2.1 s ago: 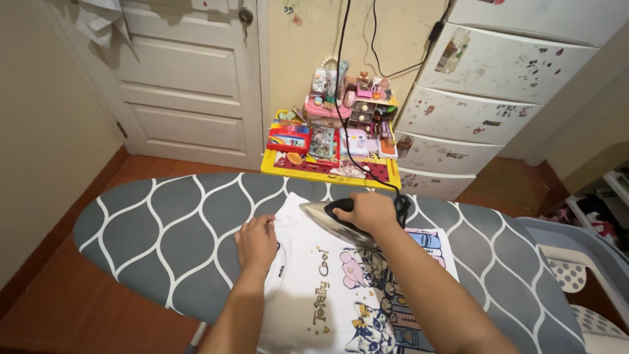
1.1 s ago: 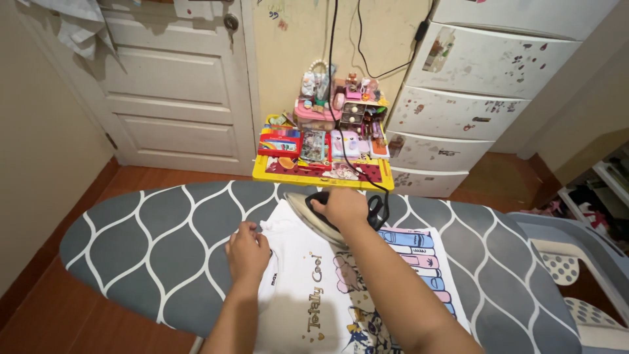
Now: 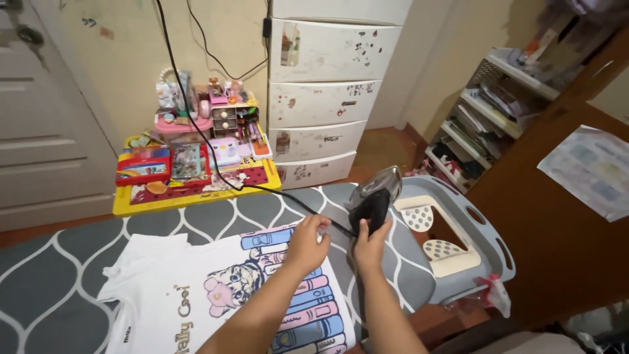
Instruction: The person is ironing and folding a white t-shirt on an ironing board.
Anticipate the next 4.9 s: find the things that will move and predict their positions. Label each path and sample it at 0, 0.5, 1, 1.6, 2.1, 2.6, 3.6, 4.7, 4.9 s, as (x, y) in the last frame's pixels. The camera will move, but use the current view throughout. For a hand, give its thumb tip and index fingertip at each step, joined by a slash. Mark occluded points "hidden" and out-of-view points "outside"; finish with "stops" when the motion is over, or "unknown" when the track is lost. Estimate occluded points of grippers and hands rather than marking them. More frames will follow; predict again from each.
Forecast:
black and silver clothes iron: (374, 203) (357, 223) stops
white t-shirt with cat print: (226, 295) (226, 295) (219, 313) (224, 312) (198, 290) (179, 171) (206, 277) (214, 271) (211, 274)
left hand: (327, 234)/(327, 223) (298, 254)/(298, 241) (200, 261)/(200, 245) (145, 266)/(115, 259) (33, 198)/(51, 198) outside/(1, 162) outside (246, 302)/(239, 271) (259, 307)/(252, 276)

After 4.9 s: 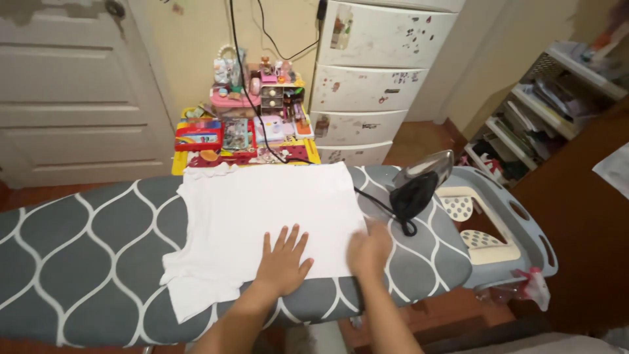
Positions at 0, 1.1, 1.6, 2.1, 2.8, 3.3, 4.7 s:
black and silver clothes iron: (418, 190) (224, 245) (206, 243) (190, 243) (226, 238) (268, 243) (362, 213)
white t-shirt with cat print: (270, 226) (253, 216) (244, 215) (243, 223) (243, 223) (263, 218) (276, 227)
left hand: (310, 262)/(304, 234) (171, 255)/(162, 247) (169, 267)/(165, 253) (157, 267)/(147, 255) (163, 271)/(152, 257) (184, 251)/(184, 232) (275, 240)/(272, 221)
right hand: (357, 234)/(370, 220) (235, 236)/(253, 219) (222, 237)/(243, 219) (209, 232)/(232, 218) (234, 229)/(256, 216) (271, 237)/(291, 223) (352, 202)/(373, 201)

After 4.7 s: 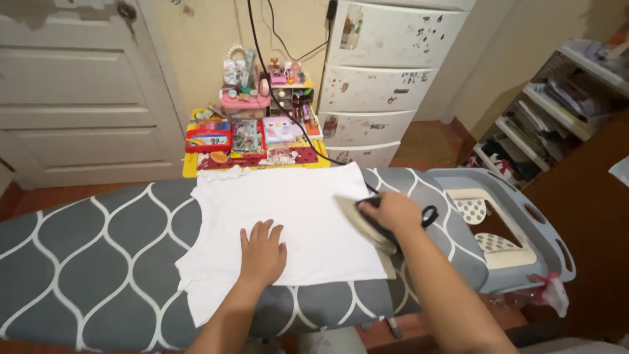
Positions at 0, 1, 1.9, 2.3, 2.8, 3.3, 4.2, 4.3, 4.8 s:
black and silver clothes iron: (374, 220) (359, 185) (286, 188) (269, 194) (241, 185) (247, 193) (261, 192) (270, 192) (314, 209)
left hand: (283, 245)/(280, 226) (292, 220)/(293, 205) (210, 200)/(211, 188) (190, 198)/(196, 188) (176, 198)/(180, 185) (185, 192)/(174, 190) (186, 194)/(173, 192) (186, 194)/(174, 192) (216, 188)/(198, 174)
right hand: (361, 207)/(382, 205) (347, 176)/(362, 170) (271, 185)/(289, 177) (255, 191)/(271, 180) (226, 184)/(245, 172) (235, 191)/(251, 179) (248, 193)/(267, 185) (257, 191)/(277, 184) (303, 203)/(322, 197)

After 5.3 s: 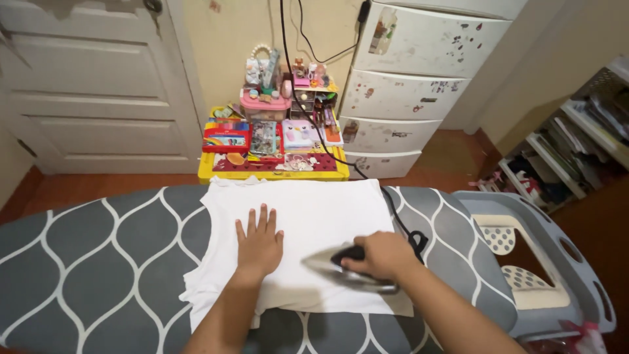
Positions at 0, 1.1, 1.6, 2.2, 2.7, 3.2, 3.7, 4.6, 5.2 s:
black and silver clothes iron: (352, 267) (380, 206) (344, 238) (269, 276) (268, 283) (263, 304) (249, 287) (314, 277) (447, 225)
white t-shirt with cat print: (300, 246) (300, 246) (300, 246) (298, 239) (299, 238) (299, 233) (300, 236) (299, 242) (299, 242)
left hand: (281, 234)/(272, 211) (303, 245)/(301, 222) (247, 248)/(249, 231) (197, 322)/(179, 302) (197, 341)/(172, 316) (196, 345)/(169, 318) (180, 334)/(161, 315) (201, 285)/(183, 263) (373, 273)/(368, 245)
right hand: (344, 262)/(363, 252) (372, 191)/(385, 187) (333, 232)/(352, 223) (248, 281)/(271, 260) (244, 292)/(265, 266) (247, 319)/(265, 287) (231, 299)/(251, 272) (299, 285)/(318, 264) (463, 206)/(479, 220)

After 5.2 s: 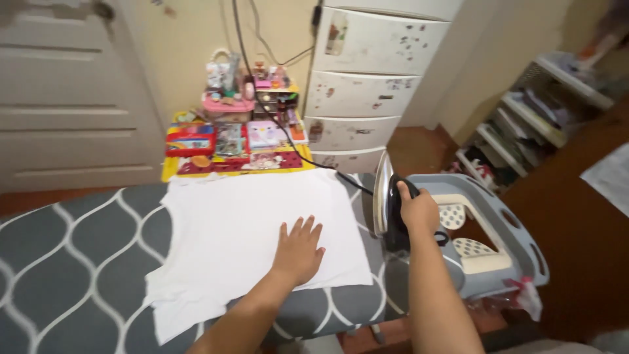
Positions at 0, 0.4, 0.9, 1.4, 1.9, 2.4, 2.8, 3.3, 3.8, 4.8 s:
black and silver clothes iron: (393, 205) (412, 195) (411, 197) (397, 202) (397, 202) (397, 202) (397, 202) (397, 202) (397, 202) (357, 182)
white t-shirt with cat print: (260, 236) (260, 236) (260, 236) (262, 226) (260, 244) (239, 273) (251, 264) (257, 257) (255, 258) (249, 274)
left hand: (321, 250)/(317, 225) (350, 253)/(350, 229) (311, 270)/(312, 251) (214, 300)/(228, 282) (196, 324)/(216, 306) (191, 274)/(194, 261) (164, 202)/(154, 197) (165, 198)/(163, 201) (186, 196)/(178, 186) (266, 210)/(269, 199)
right hand: (400, 183)/(417, 196) (411, 206)/(420, 209) (394, 220)/(429, 218) (321, 284)/(308, 275) (333, 287)/(322, 285) (266, 260)/(264, 253) (203, 200)/(200, 195) (210, 195)/(213, 198) (249, 194)/(256, 186) (356, 192)/(370, 188)

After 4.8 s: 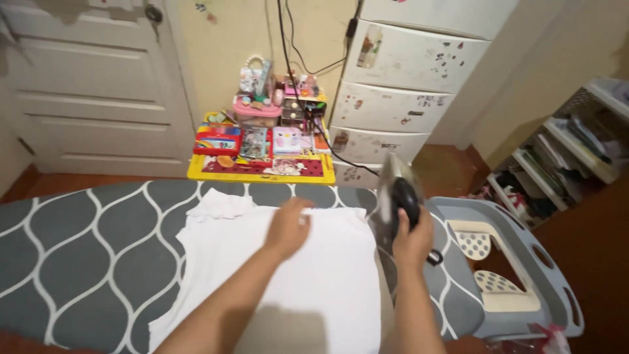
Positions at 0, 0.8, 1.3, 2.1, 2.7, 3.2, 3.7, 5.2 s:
black and silver clothes iron: (401, 200) (240, 210) (231, 208) (243, 212) (237, 202) (276, 200) (436, 215) (453, 233)
white t-shirt with cat print: (283, 280) (272, 272) (271, 271) (279, 273) (280, 276) (292, 279) (292, 279) (294, 263)
left hand: (307, 218)/(310, 206) (181, 219)/(178, 222) (183, 218)/(181, 220) (186, 219)/(183, 221) (186, 219)/(182, 221) (193, 216)/(188, 215) (304, 255)/(306, 244) (281, 351)/(297, 330)
right hand: (400, 209)/(415, 207) (229, 203)/(253, 198) (221, 201)/(246, 195) (236, 206)/(259, 196) (228, 196)/(254, 191) (284, 183)/(304, 190) (436, 216)/(444, 220) (325, 352)/(316, 320)

